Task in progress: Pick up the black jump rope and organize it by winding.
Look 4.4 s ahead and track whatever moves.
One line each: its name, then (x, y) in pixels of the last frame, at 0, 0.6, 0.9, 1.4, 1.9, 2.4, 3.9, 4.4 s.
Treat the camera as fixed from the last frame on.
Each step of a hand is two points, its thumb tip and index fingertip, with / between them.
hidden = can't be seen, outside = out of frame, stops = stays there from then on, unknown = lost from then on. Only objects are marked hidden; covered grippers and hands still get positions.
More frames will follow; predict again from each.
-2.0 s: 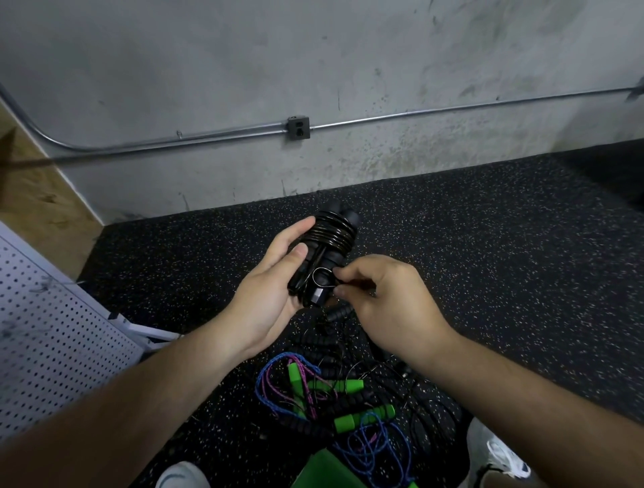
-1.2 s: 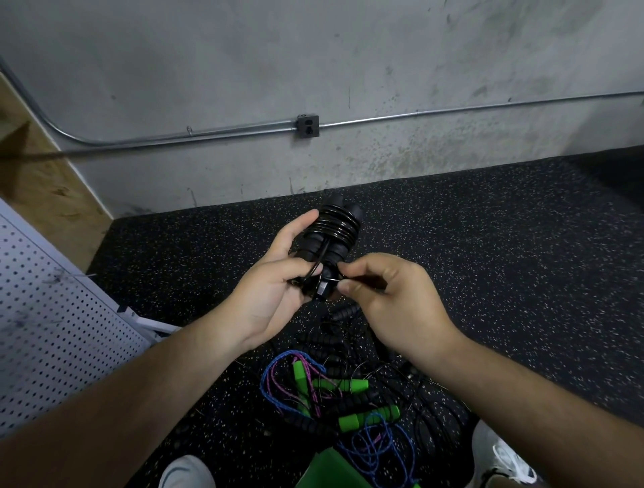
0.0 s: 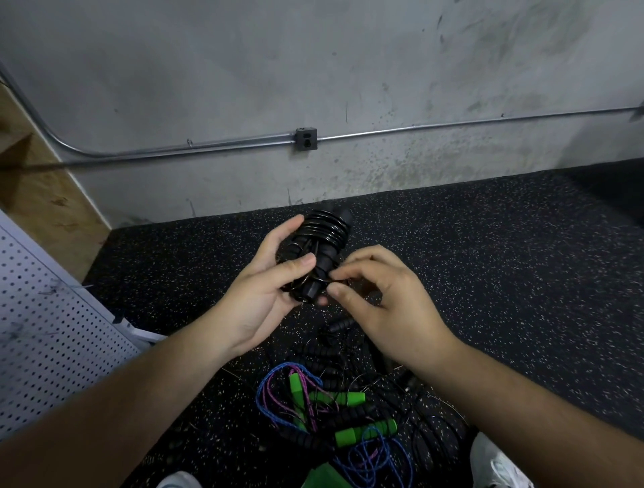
black jump rope: (318, 250) (327, 281) (341, 300) (353, 294) (361, 306) (353, 295) (126, 448) outside
left hand: (318, 263)/(311, 219) (336, 295)/(342, 252) (337, 299)/(331, 277) (336, 303)/(344, 259) (340, 312)/(339, 278) (320, 305)/(318, 263) (100, 473)/(104, 443) outside/(93, 476)
right hand: (335, 288)/(330, 280) (337, 275)/(334, 257) (332, 259)/(336, 263) (354, 242)/(358, 255) (354, 249)/(356, 257) (350, 266)/(354, 228) (145, 464)/(138, 424) outside/(123, 475)

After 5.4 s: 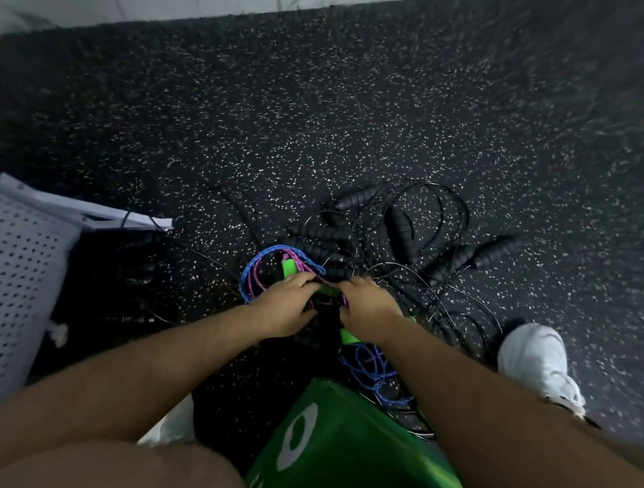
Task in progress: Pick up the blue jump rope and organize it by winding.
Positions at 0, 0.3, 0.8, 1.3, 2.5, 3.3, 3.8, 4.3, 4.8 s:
blue jump rope with green handles: (364, 360) (364, 360) (279, 250) (316, 286) hidden hidden hidden hidden hidden
left hand: (311, 310)/(316, 286) (284, 317)/(303, 293) (307, 292)/(315, 263) (312, 257)/(316, 253) unknown
right hand: (342, 305)/(339, 283) (331, 318)/(329, 303) (332, 299)/(328, 276) (324, 280)/(332, 245) (416, 206)/(402, 179) (395, 175)/(380, 168) unknown

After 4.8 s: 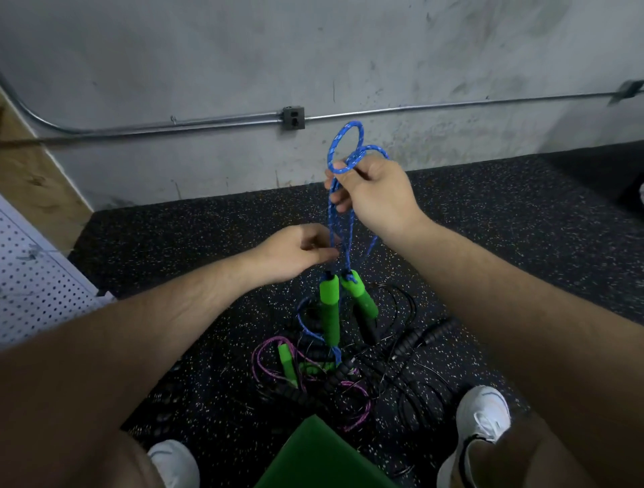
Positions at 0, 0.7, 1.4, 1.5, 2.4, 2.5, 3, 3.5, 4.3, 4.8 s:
blue jump rope with green handles: (340, 272) (340, 267) (321, 239) (318, 242) (345, 272) (344, 278) (323, 254) (312, 255) (297, 234) (296, 247)
left hand: (336, 251)/(338, 245) (347, 221)/(352, 234) (322, 170)/(332, 181) (318, 168)/(328, 178) (303, 268)/(337, 207) (299, 272)/(329, 215) (302, 271)/(315, 221) (313, 275)/(320, 242) (282, 253)/(295, 225) (274, 270)/(289, 241)
right hand: (340, 168)/(331, 179) (374, 142)/(387, 129) (300, 269)/(330, 205) (288, 287)/(332, 209) (315, 276)/(326, 263) (310, 278)/(322, 261) (342, 274)/(333, 230) (325, 265)/(328, 231) (229, 284)/(231, 292) (330, 256)/(331, 265)

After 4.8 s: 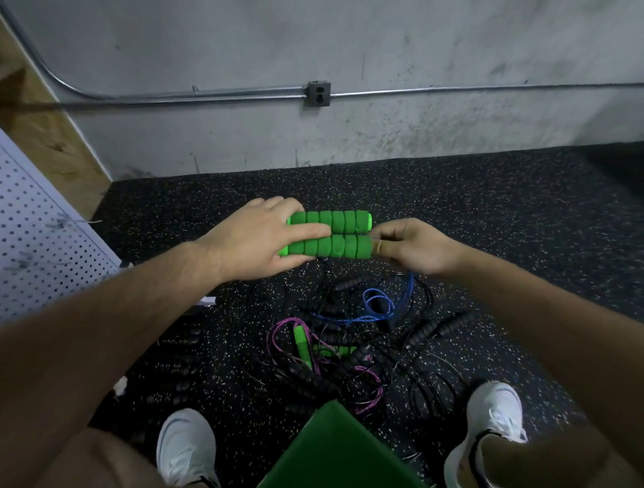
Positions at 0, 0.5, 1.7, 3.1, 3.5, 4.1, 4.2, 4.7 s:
blue jump rope with green handles: (330, 234) (351, 255) (333, 219) (385, 263) (355, 232) (398, 275) (403, 271) (367, 224)
left hand: (307, 257)/(323, 227) (331, 274)/(349, 244) (299, 241)/(319, 215) (356, 279)/(371, 254) (330, 257)/(336, 230) (371, 295)/(374, 266) (379, 291)/(381, 259) (334, 248)/(329, 207)
right hand: (365, 246)/(366, 255) (374, 255)/(388, 263) (359, 254)/(358, 277) (392, 224)/(388, 231) (353, 268)/(349, 290) (395, 231)/(398, 227) (396, 229)/(399, 225) (359, 263)/(364, 289)

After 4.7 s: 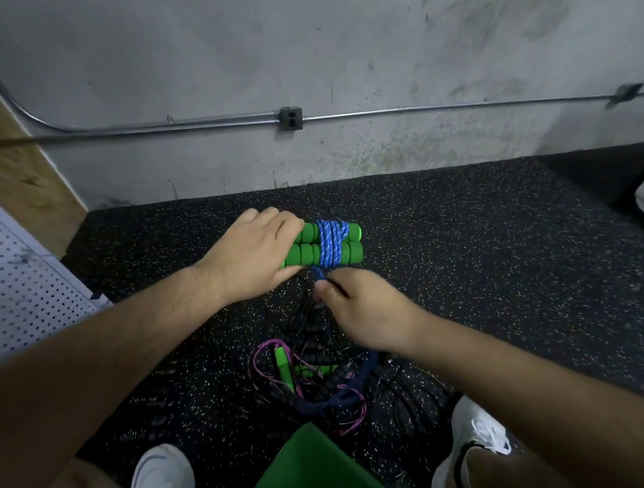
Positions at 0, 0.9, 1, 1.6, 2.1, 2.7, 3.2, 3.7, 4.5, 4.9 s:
blue jump rope with green handles: (324, 244) (334, 249) (323, 247) (368, 285) (324, 240) (310, 221) (316, 207) (320, 203) (316, 206) (322, 210)
left hand: (296, 268)/(289, 229) (295, 274)/(300, 232) (288, 272)/(293, 234) (333, 308)/(345, 261) (291, 271)/(293, 238) (304, 235)/(291, 215) (309, 229)/(293, 197) (314, 231)/(296, 193) (312, 242)/(300, 199) (319, 261)/(315, 197)
right hand: (315, 281)/(323, 307) (307, 295)/(306, 320) (301, 288)/(308, 313) (358, 241)/(356, 243) (306, 278)/(320, 299) (322, 209)/(316, 196) (343, 226)/(342, 231) (345, 223)/(343, 231) (325, 230)/(323, 223) (326, 235)/(323, 228)

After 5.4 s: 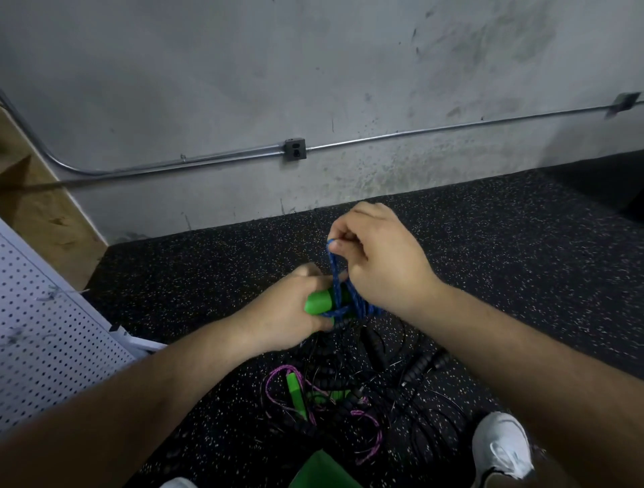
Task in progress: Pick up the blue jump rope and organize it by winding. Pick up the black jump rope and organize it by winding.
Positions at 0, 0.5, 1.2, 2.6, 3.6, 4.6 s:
blue jump rope with green handles: (340, 298) (316, 274) (224, 261) (163, 378) (167, 377) hidden
black jump rope: hidden hidden hidden hidden (320, 388) (339, 342)
left hand: (338, 324)/(349, 296) (311, 295)/(313, 256) (199, 283)/(208, 234) (165, 390)/(155, 365) (313, 396)/(317, 379) (327, 320)/(331, 312)
right hand: (338, 240)/(334, 244) (324, 265)/(320, 226) (241, 286)/(235, 234) (182, 386)/(177, 363) (325, 390)/(323, 381) (370, 316)/(368, 316)

